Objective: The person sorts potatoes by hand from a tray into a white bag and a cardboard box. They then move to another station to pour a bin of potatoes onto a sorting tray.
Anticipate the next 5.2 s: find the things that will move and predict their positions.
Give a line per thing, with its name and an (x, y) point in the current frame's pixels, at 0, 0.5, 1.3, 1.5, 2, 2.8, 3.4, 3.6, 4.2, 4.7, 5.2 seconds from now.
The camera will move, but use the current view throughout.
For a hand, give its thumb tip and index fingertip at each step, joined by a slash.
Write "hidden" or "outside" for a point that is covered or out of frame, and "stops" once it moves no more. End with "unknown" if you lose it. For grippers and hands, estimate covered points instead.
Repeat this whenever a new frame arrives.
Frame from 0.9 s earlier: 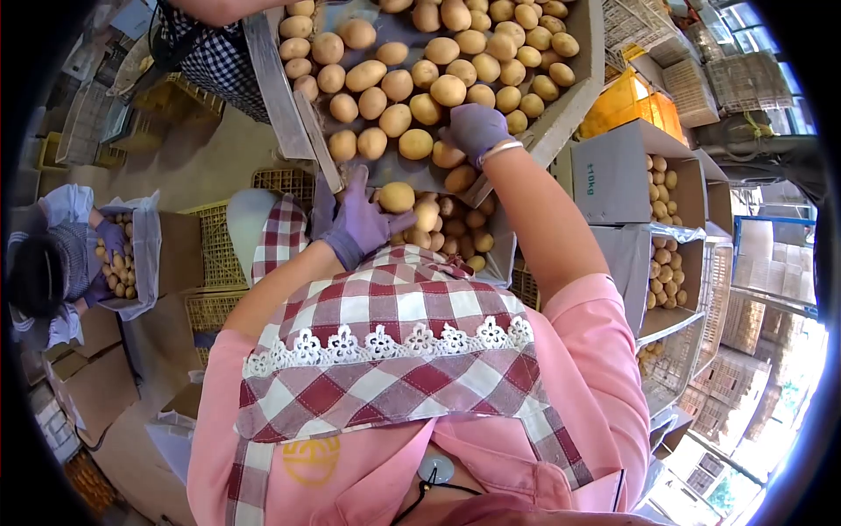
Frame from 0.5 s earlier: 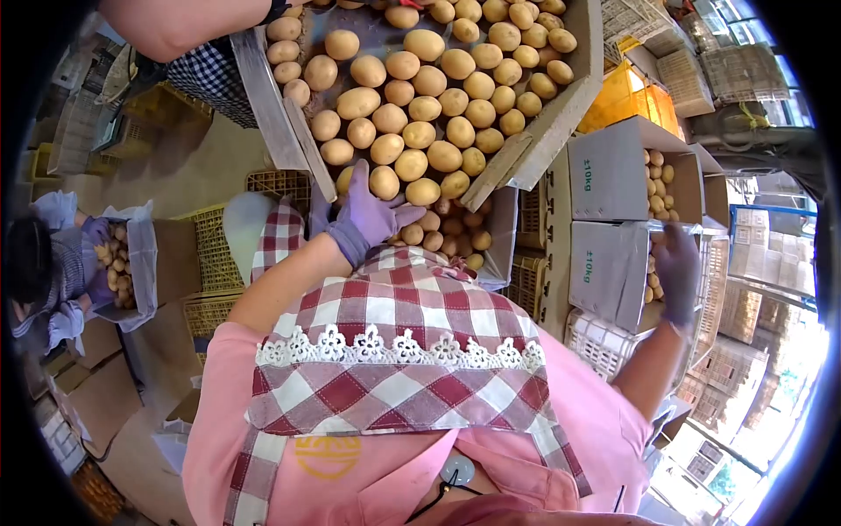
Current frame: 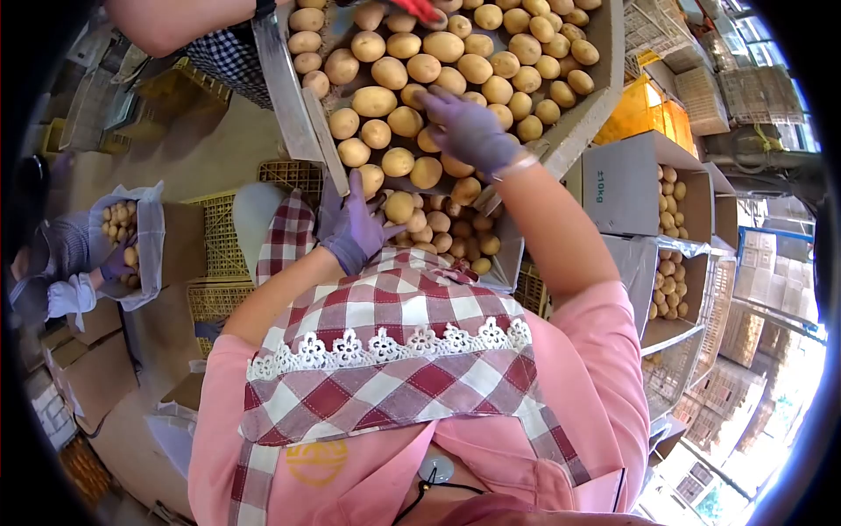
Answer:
tan potato: hidden hidden hidden hidden hidden hidden (411, 88) (580, 171) hidden hidden hidden
long yellow potato: hidden (355, 142) (355, 142) (355, 142) (369, 175) (412, 200) hidden hidden hidden hidden hidden
left hand: (358, 169)/(375, 180) (374, 180)/(377, 189) (384, 156)/(412, 168) (387, 172)/(402, 182) (365, 175)/(387, 184) (377, 168)/(410, 185) (380, 154)/(412, 173) (397, 158)/(410, 167) (377, 161)/(408, 178) (377, 180)/(374, 166) (372, 154)/(414, 177)
right hand: (436, 124)/(416, 93) (419, 136)/(400, 104) (657, 285)/(676, 283) (526, 135)/(547, 101) (418, 163)/(418, 141) (396, 122)/(391, 85) (408, 122)/(400, 84) (566, 172)/(589, 133) (569, 156)/(574, 128) (432, 117)/(428, 73) (426, 130)/(410, 110)

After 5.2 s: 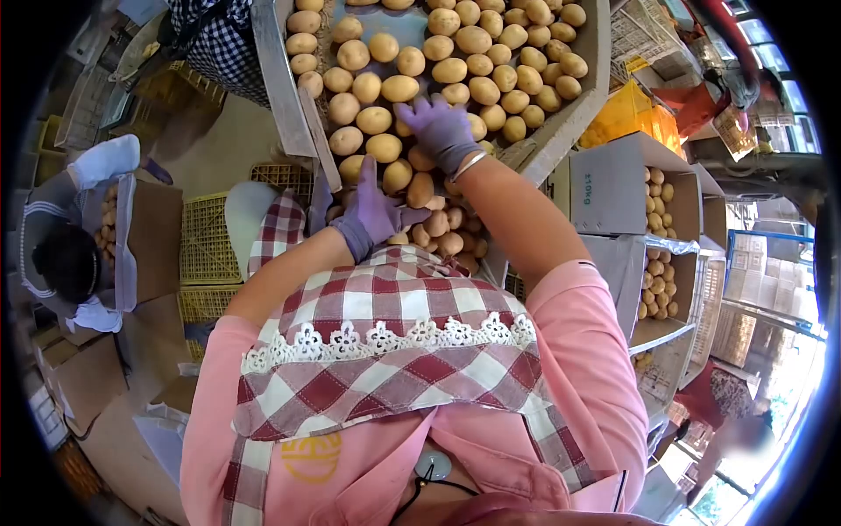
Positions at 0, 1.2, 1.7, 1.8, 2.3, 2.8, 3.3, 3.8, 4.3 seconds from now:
round yellow potato: hidden hidden hidden hidden hidden hidden (517, 104) (511, 104) (582, 154)
left hand: (364, 153)/(404, 177) (347, 163)/(382, 178) (352, 167)/(375, 175) (355, 168)/(377, 169) (358, 158)/(387, 172) (377, 175)/(371, 165) (361, 161)/(393, 185) (359, 159)/(400, 176) (381, 138)/(414, 158)
right hand: (417, 131)/(401, 111) (407, 155)/(416, 127) (405, 160)/(415, 138) (414, 173)/(415, 146) (655, 337)/(669, 344) (446, 129)/(456, 113) (477, 158)/(477, 139) (470, 120)/(462, 92) (570, 147)/(580, 118)

